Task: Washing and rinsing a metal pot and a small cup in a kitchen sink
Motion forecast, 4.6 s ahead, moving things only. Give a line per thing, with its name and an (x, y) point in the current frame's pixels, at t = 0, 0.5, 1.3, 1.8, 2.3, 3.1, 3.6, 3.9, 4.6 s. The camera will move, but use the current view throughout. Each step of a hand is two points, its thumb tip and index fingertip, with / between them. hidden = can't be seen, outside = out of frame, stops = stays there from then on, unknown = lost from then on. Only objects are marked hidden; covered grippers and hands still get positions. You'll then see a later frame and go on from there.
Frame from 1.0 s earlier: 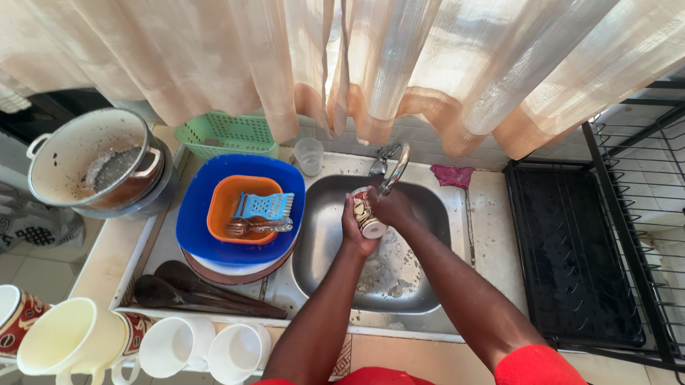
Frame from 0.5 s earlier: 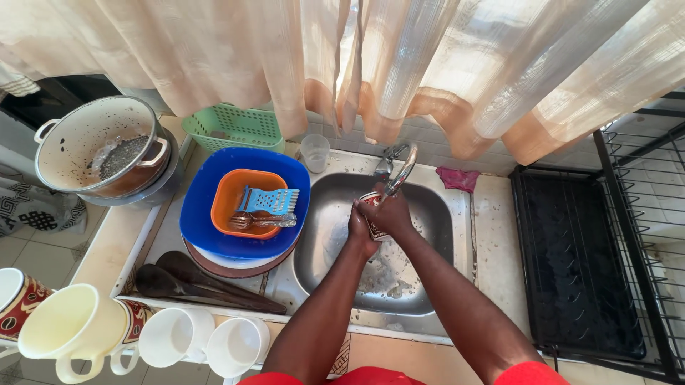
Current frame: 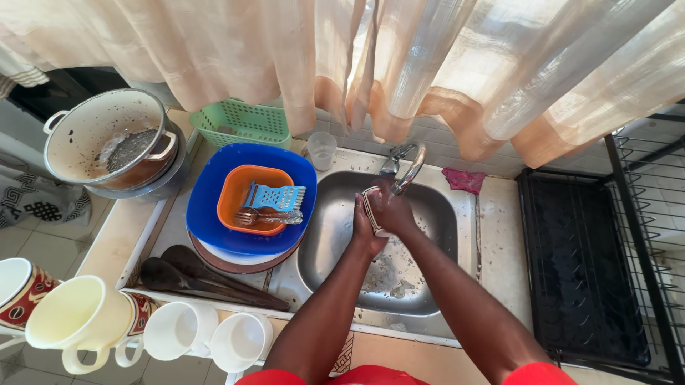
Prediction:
red and white patterned mug: (375, 211) (376, 208) (374, 205) (380, 196) (372, 211) (378, 210) (384, 206) (379, 212) (374, 221)
left hand: (360, 190)/(388, 189) (360, 188)/(383, 189) (346, 192)/(370, 191) (356, 192)/(373, 197) (362, 196)/(370, 197) (365, 196)/(369, 200) (364, 201)/(370, 193) (370, 191)/(384, 200) (367, 197)/(374, 202)
right hand: (369, 188)/(375, 196) (377, 182)/(389, 186) (370, 185)/(386, 190) (372, 206)/(383, 209) (381, 231)/(385, 232) (363, 230)/(368, 232) (374, 225)/(380, 225) (383, 223)/(384, 224) (379, 224)/(378, 227)

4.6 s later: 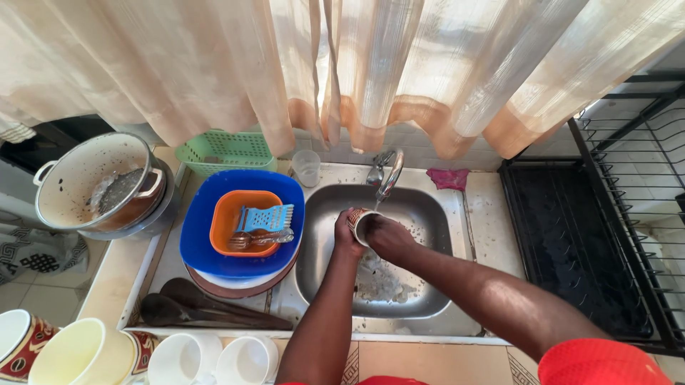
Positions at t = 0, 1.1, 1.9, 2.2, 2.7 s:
red and white patterned mug: (364, 226) (375, 220) (370, 215) (359, 210) (368, 221)
left hand: (356, 204)/(363, 207) (365, 202)/(377, 202) (350, 205)/(361, 200) (348, 204)/(359, 200) (362, 207)/(347, 220)
right hand: (368, 228)/(369, 231) (368, 196)/(371, 203) (369, 194)/(375, 191) (356, 212)/(362, 203) (369, 234)/(378, 209)

